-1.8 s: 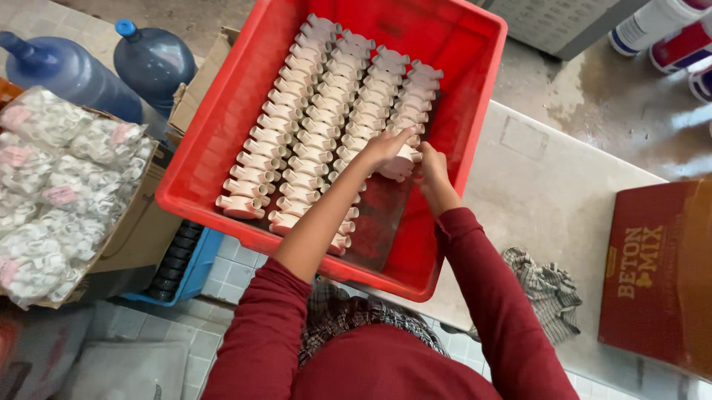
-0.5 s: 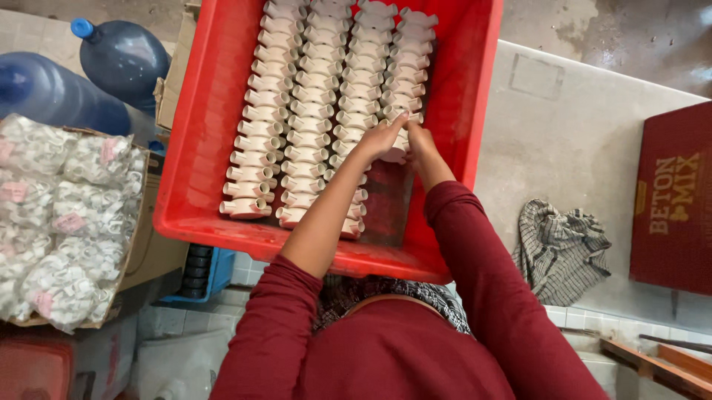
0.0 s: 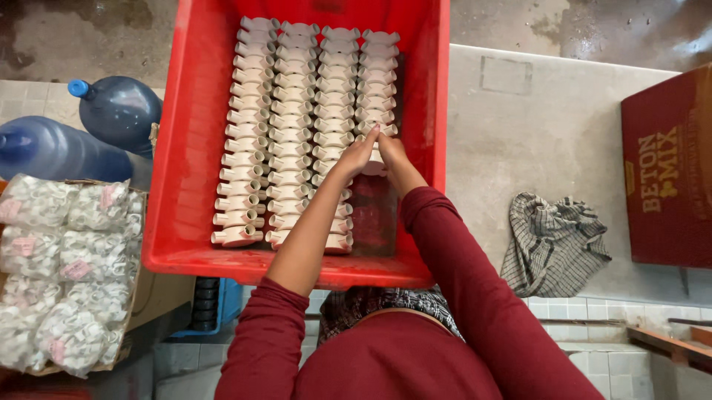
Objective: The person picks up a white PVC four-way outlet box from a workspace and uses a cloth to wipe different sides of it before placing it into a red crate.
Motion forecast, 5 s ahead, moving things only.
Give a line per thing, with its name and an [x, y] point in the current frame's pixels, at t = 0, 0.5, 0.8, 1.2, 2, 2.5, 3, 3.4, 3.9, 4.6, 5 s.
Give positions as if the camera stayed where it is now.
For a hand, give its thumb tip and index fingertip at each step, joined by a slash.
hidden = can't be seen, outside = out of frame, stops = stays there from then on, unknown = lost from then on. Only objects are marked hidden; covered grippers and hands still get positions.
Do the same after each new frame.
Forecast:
white PVC four-way outlet box: hidden hidden hidden hidden hidden hidden hidden outside outside [525, 165] [487, 189]
left hand: [377, 125]/[370, 146] [382, 123]/[372, 144] [405, 103]/[393, 116] [575, 70]/[550, 42] outside outside outside outside outside [516, 148]/[502, 146] [490, 181]/[468, 183]
right hand: [370, 131]/[381, 143] [368, 127]/[376, 140] [392, 117]/[396, 110] [602, 143]/[608, 123] outside outside outside outside outside [551, 170]/[543, 166] [504, 188]/[497, 185]

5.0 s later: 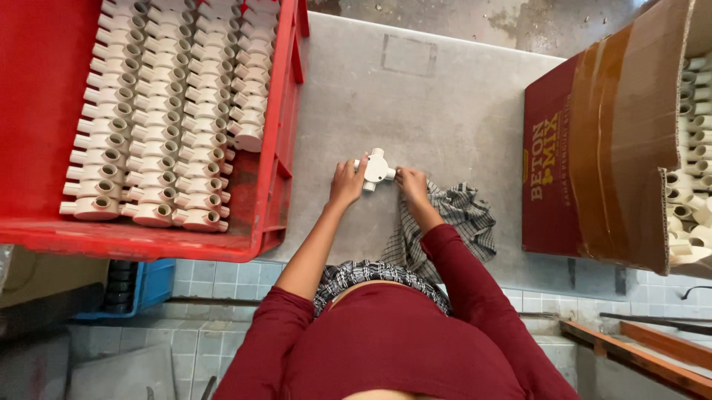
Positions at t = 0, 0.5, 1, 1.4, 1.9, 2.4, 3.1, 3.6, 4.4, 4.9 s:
white PVC four-way outlet box: [376, 169] [375, 169] [376, 175] [379, 185] [391, 183] stops
grey checkered cloth: [447, 230] [437, 233] [421, 207] [424, 214] [550, 185] [474, 157] [451, 170] stops
left hand: [368, 159]/[357, 162] [381, 196]/[357, 160] [375, 200]/[374, 168] [376, 205]/[375, 169] [387, 198]/[378, 169] stops
right hand: [394, 169]/[392, 167] [436, 210]/[438, 198] [382, 184]/[375, 182] [394, 185]/[394, 178] [622, 181]/[628, 193] [464, 219]/[474, 213] [397, 200]/[387, 190] [398, 190]/[392, 174] [391, 206]/[381, 195] [412, 198]/[405, 180]

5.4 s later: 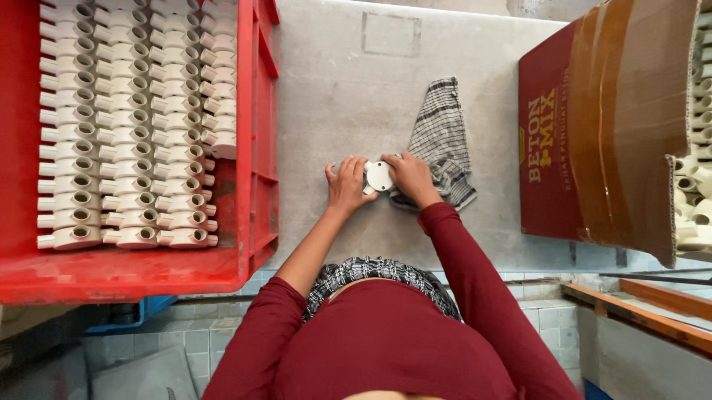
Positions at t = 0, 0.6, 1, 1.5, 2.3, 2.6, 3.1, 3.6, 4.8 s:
grey checkered cloth: [442, 148] [450, 153] [447, 151] [445, 169] [442, 167] [439, 166] [438, 162] [441, 161] [455, 169]
left hand: [375, 194]/[367, 160] [374, 194]/[366, 161] [375, 193]/[365, 160] [377, 193]/[367, 161] [374, 196]/[368, 161] [370, 189]/[368, 160] [358, 190]/[372, 159] [370, 201]/[377, 165] [374, 236]/[378, 189]
right hand: [391, 167]/[382, 157] [405, 174]/[395, 156] [402, 165]/[390, 150] [416, 194]/[404, 180] [403, 187]/[405, 174] [373, 199]/[367, 193] [401, 186]/[392, 172] [402, 177]/[394, 170] [400, 186]/[390, 174]

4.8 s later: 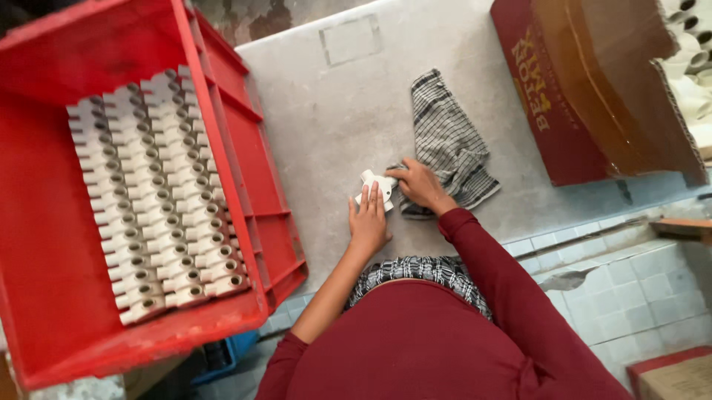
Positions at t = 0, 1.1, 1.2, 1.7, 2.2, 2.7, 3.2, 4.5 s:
grey checkered cloth: [449, 144] [434, 145] [430, 144] [429, 139] [435, 141] [434, 142] stops
left hand: [391, 237]/[379, 191] [375, 207]/[359, 187] [374, 206]/[358, 187] [370, 206]/[358, 185] [370, 205]/[360, 186] [374, 202]/[367, 179] [376, 197]/[360, 185] [374, 195]/[362, 179]
right hand: [401, 180]/[387, 172] [379, 177]/[369, 173] [369, 185]/[363, 186] [371, 164]/[369, 162] [376, 170]/[372, 165] [376, 168]/[378, 166] [369, 189]/[363, 185] [387, 181]/[384, 176]

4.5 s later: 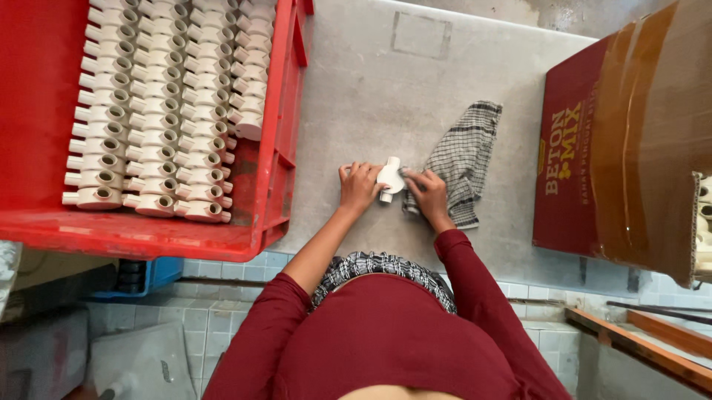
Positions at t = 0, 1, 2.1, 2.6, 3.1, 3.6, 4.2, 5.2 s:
white PVC four-way outlet box: [389, 179] [386, 177] [411, 178] [405, 172] [407, 173] stops
grey checkered cloth: [462, 163] [460, 164] [489, 196] [472, 183] [475, 178] [477, 179] [476, 179] [484, 177]
left hand: [386, 186]/[383, 167] [387, 200]/[373, 163] [397, 178]/[390, 159] [395, 201]/[401, 158] [398, 203]/[402, 156] stops
right hand: [407, 179]/[406, 174] [396, 168]/[389, 150] [445, 192]/[451, 188] [401, 184]/[397, 175] [404, 184]/[399, 179] [419, 182]/[417, 172] [416, 187]/[410, 171] [444, 183]/[442, 165]

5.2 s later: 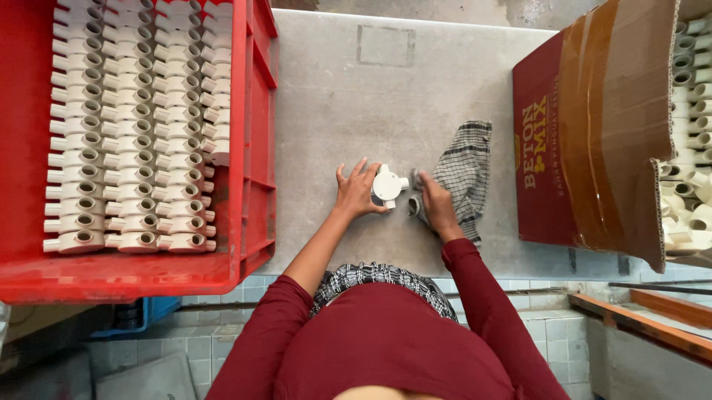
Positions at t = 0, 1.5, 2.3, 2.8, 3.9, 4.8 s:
left hand: [385, 211]/[379, 165] [385, 215]/[374, 169] [387, 215]/[374, 169] [388, 216]/[371, 171] [385, 194]/[381, 172] [380, 212]/[368, 188]
right hand: [424, 188]/[420, 170] [382, 181]/[385, 172] [399, 209]/[403, 213] [404, 216]/[408, 216] [406, 221]/[410, 225] [392, 199]/[389, 193]

